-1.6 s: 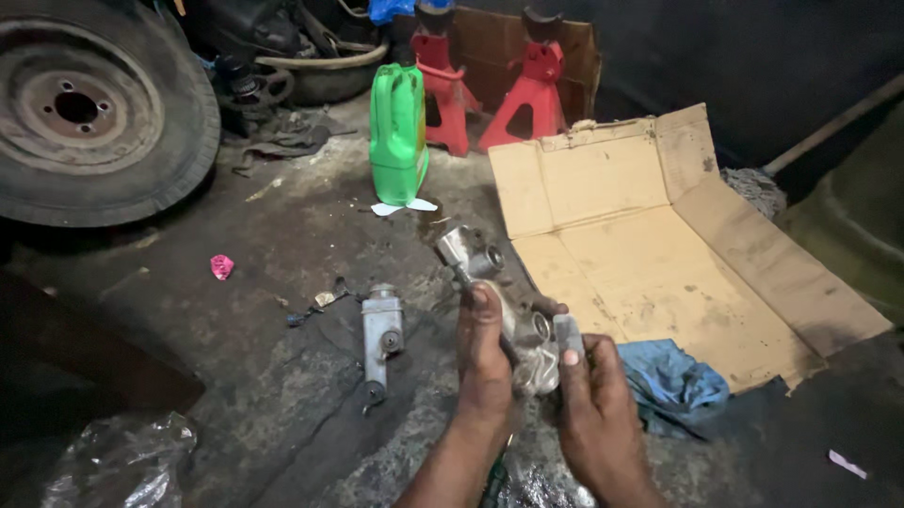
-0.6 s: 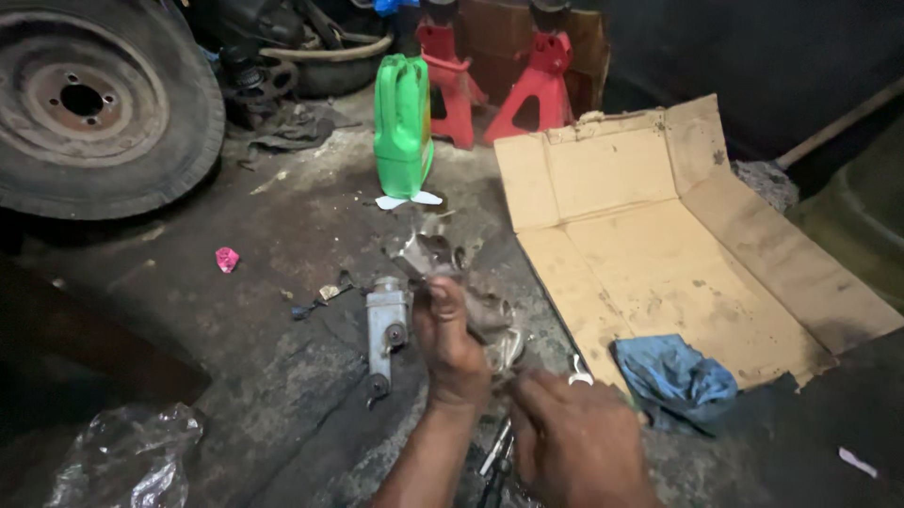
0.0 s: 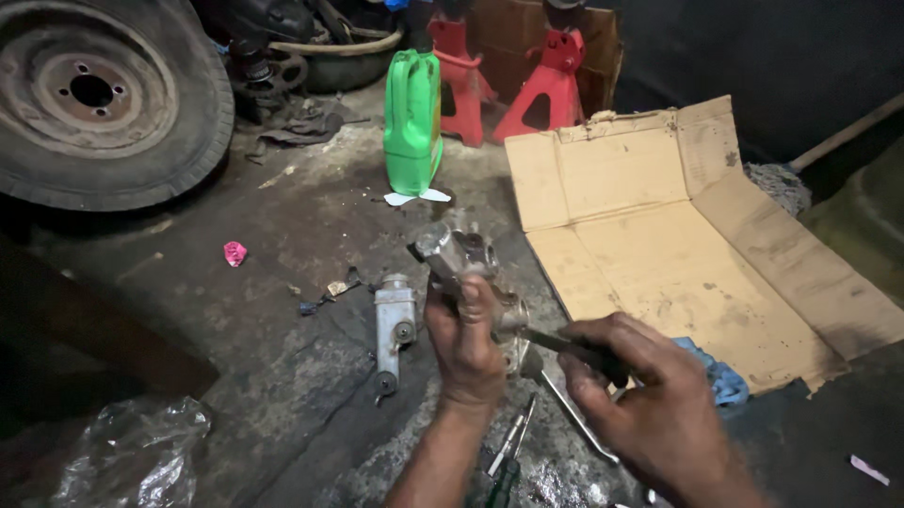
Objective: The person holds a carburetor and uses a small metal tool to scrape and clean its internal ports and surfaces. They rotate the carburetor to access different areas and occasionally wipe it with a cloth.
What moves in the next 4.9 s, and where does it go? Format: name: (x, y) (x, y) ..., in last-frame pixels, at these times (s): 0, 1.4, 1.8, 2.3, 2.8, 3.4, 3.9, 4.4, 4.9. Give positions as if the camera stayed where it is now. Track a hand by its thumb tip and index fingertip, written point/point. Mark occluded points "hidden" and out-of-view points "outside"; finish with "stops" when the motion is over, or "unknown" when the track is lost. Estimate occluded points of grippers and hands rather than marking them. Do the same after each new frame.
flat dark scraping tool: (568, 347) (562, 357) (567, 352) (569, 336) (573, 332) (587, 366) (583, 357) (588, 368) (582, 368)
left hand: (468, 285)/(485, 303) (449, 284)/(490, 275) (438, 282)/(484, 273) (442, 279)/(489, 271) (442, 282)/(491, 273) (459, 292)/(488, 311) (452, 282)/(478, 310) (466, 288)/(492, 306) (449, 284)/(478, 309)
right hand: (572, 369)/(571, 337) (547, 369)/(546, 368) (554, 355)/(553, 342) (557, 345)/(556, 334) (560, 346)/(557, 341) (563, 350)/(574, 348) (557, 361)/(567, 358) (568, 362)/(575, 353) (564, 372)/(574, 367)

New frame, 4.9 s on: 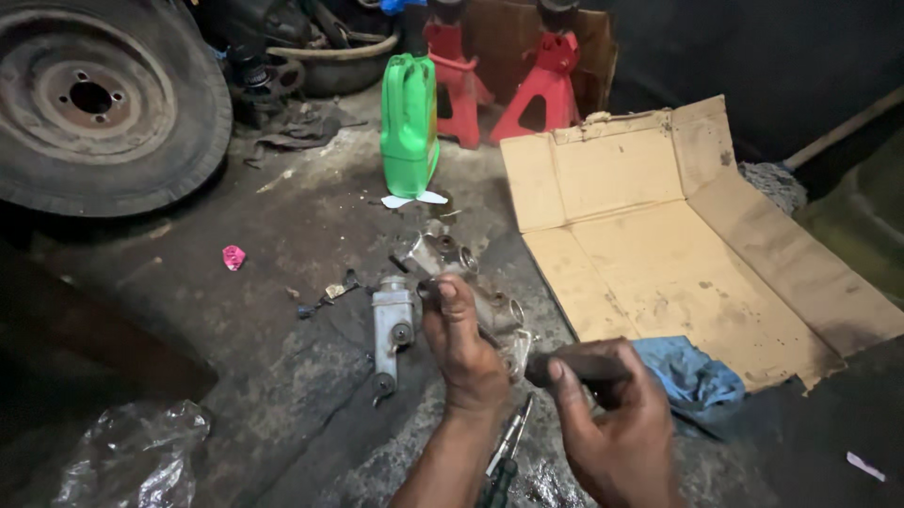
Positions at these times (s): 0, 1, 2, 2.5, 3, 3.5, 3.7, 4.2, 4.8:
silver metal carburetor body: (473, 294) (492, 299) (494, 294) (499, 296) (500, 298) (496, 296) (494, 293) (488, 292) (495, 285)
flat dark scraping tool: (578, 367) (571, 366) (572, 348) (583, 349) (562, 370) (573, 354) (571, 344) (562, 364) (564, 367)
left hand: (444, 284)/(473, 308) (481, 290)/(497, 287) (480, 284)/(497, 302) (490, 287)/(502, 297) (493, 285)/(505, 286) (487, 280)/(503, 302) (480, 278)/(497, 302) (458, 276)/(493, 279) (482, 278)/(501, 308)
right hand: (560, 371)/(569, 365) (552, 372)/(560, 364) (564, 354)/(570, 345) (566, 361)/(571, 357) (565, 375)/(564, 362) (574, 372)/(572, 358) (576, 361)/(578, 350) (562, 375)/(561, 366) (563, 373)/(566, 366)

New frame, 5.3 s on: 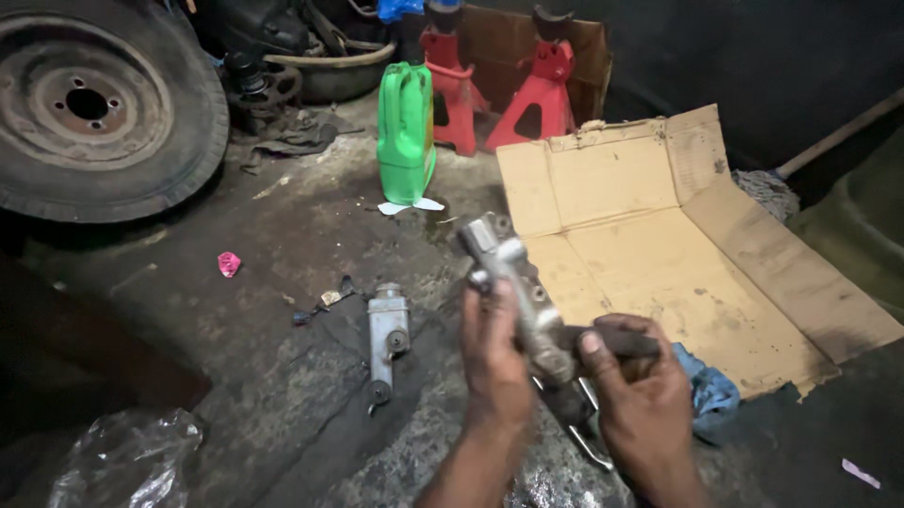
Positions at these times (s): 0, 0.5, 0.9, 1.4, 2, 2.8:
silver metal carburetor body: (517, 296) (494, 311) (506, 310) (514, 312) (513, 313) (483, 359)
flat dark scraping tool: (610, 341) (615, 337) (580, 346) (578, 371) hidden hidden
blue cloth: (705, 387) (705, 387) (705, 387) (705, 387) (705, 387) (652, 370)
left hand: (497, 288)/(507, 264) (527, 306)/(506, 293) (551, 323)/(539, 323) (546, 345)/(539, 302) (546, 337)/(527, 295) (502, 334)/(489, 339)
right hand: (591, 335)/(598, 321) (624, 339)/(627, 316) (566, 353)/(573, 326) (559, 379)/(559, 355) (543, 369)/(553, 334) (643, 394)/(656, 364)

